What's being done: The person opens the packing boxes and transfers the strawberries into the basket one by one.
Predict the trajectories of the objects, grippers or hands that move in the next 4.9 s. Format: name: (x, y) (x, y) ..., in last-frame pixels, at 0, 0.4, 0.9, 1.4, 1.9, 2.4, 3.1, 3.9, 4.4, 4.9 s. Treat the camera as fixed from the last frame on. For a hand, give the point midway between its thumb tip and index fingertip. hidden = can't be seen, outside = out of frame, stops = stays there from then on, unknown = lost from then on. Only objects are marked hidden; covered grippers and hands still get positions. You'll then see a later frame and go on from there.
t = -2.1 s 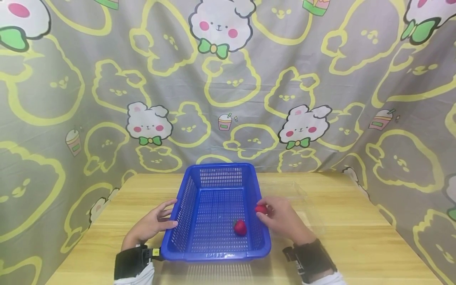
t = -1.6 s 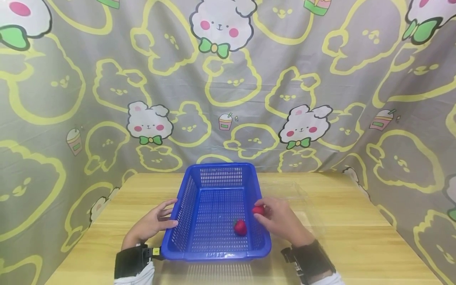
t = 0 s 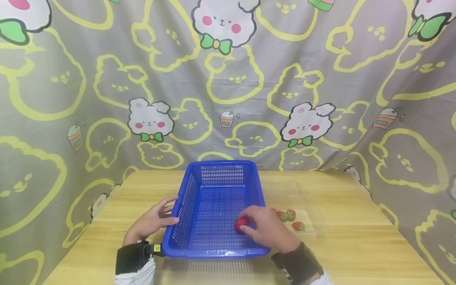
red strawberry: (243, 222) (240, 230) (241, 234) stops
right hand: (240, 226) (237, 233) (240, 224) (262, 207) (276, 207) (279, 223) (277, 227) (276, 228) (275, 225) (276, 221)

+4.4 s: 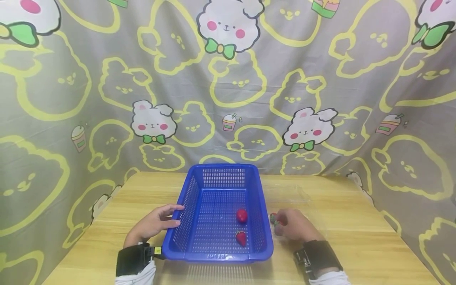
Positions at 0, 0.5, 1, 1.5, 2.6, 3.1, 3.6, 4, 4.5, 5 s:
red strawberry: (279, 224) (279, 222) (279, 219) (279, 218) (280, 215) (280, 214) (278, 212) (278, 211) (277, 209) (275, 208)
right hand: (277, 229) (277, 225) (276, 223) (277, 220) (276, 216) (277, 215) (277, 214) (276, 212) (275, 209) (274, 209)

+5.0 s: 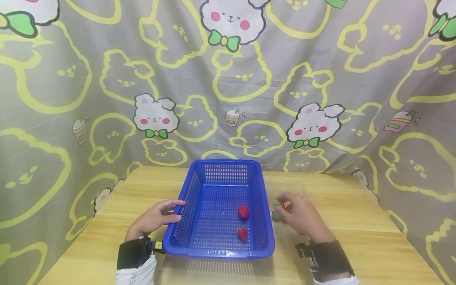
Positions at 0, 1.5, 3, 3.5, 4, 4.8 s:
red strawberry: (278, 206) (269, 207) (256, 213) (248, 218) (244, 222) (239, 247)
right hand: (276, 207) (266, 209) (254, 216) (246, 221) (241, 226) (242, 225)

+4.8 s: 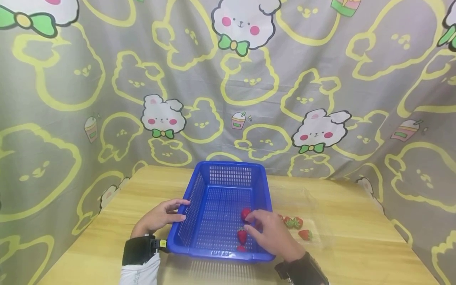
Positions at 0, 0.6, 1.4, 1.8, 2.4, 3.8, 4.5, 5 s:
red strawberry: (305, 235) (305, 235) (305, 235) (305, 235) hidden (302, 222) (302, 217) (300, 215)
right hand: (246, 227) (254, 220) (292, 208) (302, 228) (305, 237) (304, 231) (301, 222) (301, 219)

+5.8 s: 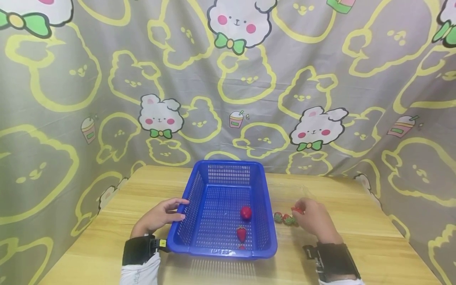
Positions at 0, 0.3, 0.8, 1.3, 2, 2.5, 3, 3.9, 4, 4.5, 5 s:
red strawberry: (296, 210) (296, 209) (293, 208) (290, 208) (289, 207) (287, 207) (285, 208) (279, 208) (278, 208) (273, 211) (271, 211)
right hand: (296, 213) (295, 212) (292, 212) (289, 211) (287, 210) (286, 210) (283, 210) (278, 211) (276, 211) (271, 212) (268, 214)

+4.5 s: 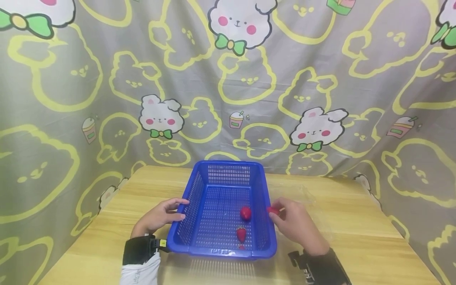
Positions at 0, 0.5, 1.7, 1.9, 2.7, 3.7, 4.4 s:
red strawberry: (273, 211) (271, 211) (257, 215) (255, 216) (249, 221) (252, 241) (252, 241)
right hand: (271, 213) (268, 214) (257, 220) (255, 221) (249, 225) (263, 220) (300, 231)

